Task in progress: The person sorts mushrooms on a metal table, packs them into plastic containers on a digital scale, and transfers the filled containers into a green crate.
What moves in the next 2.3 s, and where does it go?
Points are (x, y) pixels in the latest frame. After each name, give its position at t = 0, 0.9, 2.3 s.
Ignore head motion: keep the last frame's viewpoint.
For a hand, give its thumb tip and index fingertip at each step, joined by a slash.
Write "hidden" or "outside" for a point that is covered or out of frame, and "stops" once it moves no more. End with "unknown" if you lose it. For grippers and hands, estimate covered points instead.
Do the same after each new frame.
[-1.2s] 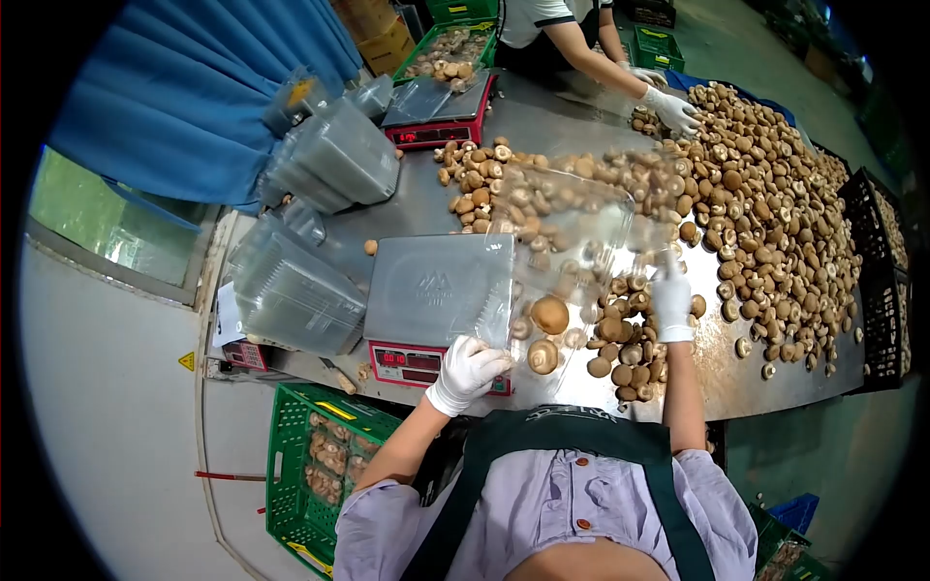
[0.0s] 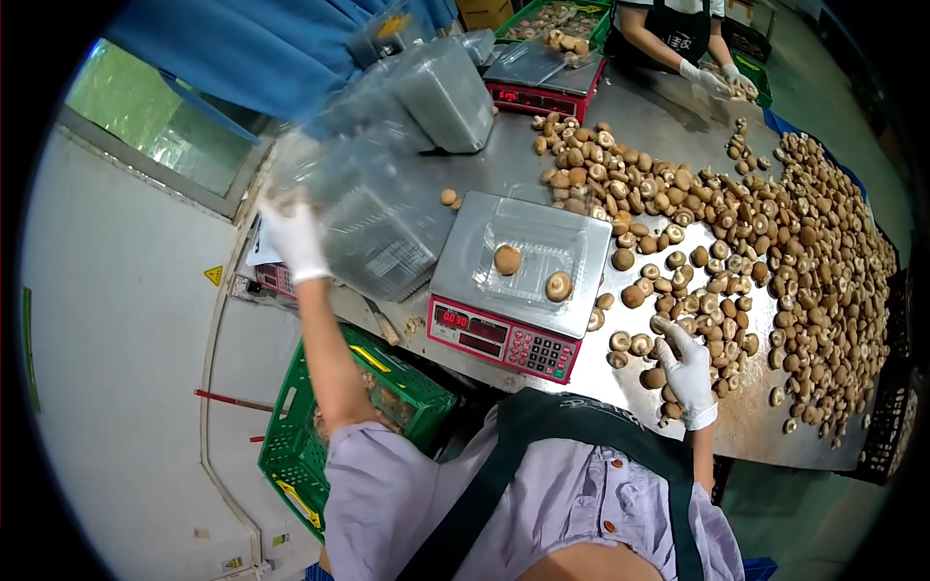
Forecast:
left hand: (306, 189)/(281, 182) (304, 208)/(294, 204) (675, 382)/(693, 346)
right hand: (658, 341)/(660, 319) (726, 380)/(730, 372) (735, 378)/(739, 375)

